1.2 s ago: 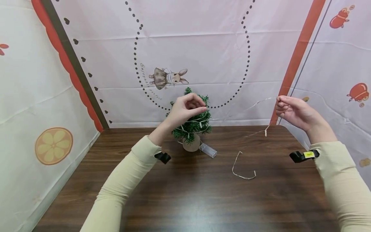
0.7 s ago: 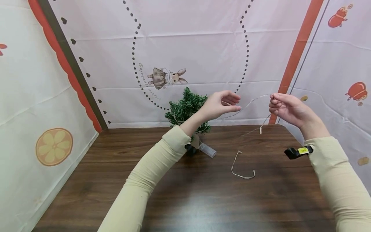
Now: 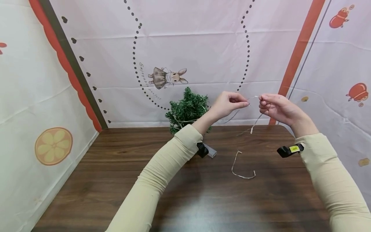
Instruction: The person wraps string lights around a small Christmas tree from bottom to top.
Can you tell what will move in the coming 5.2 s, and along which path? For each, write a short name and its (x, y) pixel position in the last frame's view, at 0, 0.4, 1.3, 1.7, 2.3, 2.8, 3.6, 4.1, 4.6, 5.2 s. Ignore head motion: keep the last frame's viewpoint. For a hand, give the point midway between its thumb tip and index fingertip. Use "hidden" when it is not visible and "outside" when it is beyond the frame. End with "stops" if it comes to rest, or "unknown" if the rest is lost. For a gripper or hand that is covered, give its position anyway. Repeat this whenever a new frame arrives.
white wire string lights: (226, 121) (226, 118) (217, 108) (213, 104) (209, 104) (201, 118) stops
left hand: (247, 103) (236, 97) (218, 78) (211, 77) (205, 76) (192, 77) (177, 88) (173, 87) (170, 89) (163, 88)
right hand: (261, 99) (271, 106) (303, 109) (295, 101) (277, 92) (271, 90) (254, 86) (249, 82) (247, 82) (248, 86)

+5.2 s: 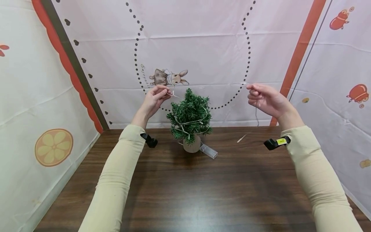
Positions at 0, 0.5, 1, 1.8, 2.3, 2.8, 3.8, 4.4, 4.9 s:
white wire string lights: (201, 121) (201, 120) (202, 120) (200, 120) (201, 117) (201, 117) (204, 118) (224, 117) (226, 111)
left hand: (164, 89) (159, 92) (155, 96) (157, 113) (169, 119) (174, 119) (218, 98) (246, 108) (238, 99)
right hand: (249, 87) (253, 94) (250, 100) (254, 115) (271, 116) (281, 110) (285, 102) (283, 101) (279, 100)

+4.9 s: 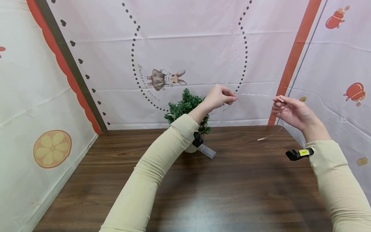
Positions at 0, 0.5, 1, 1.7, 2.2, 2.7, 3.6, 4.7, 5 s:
white wire string lights: (224, 111) (201, 118) (200, 116) (199, 117) stops
left hand: (235, 99) (219, 88) (205, 84) (190, 83) (182, 85) (173, 84) (162, 86) (165, 115) (170, 118)
right hand: (276, 99) (271, 99) (263, 98) (257, 95) (248, 90) (237, 91) (224, 95) (228, 105) (230, 105)

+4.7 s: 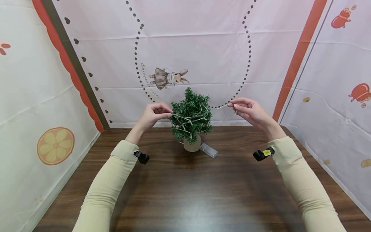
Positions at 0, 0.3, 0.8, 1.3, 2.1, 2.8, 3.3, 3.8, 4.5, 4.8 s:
left hand: (168, 114) (173, 117) (169, 106) (173, 104) stops
right hand: (231, 104) (233, 105) (232, 106) (221, 104) (211, 104) (212, 103) (207, 104) (204, 105) stops

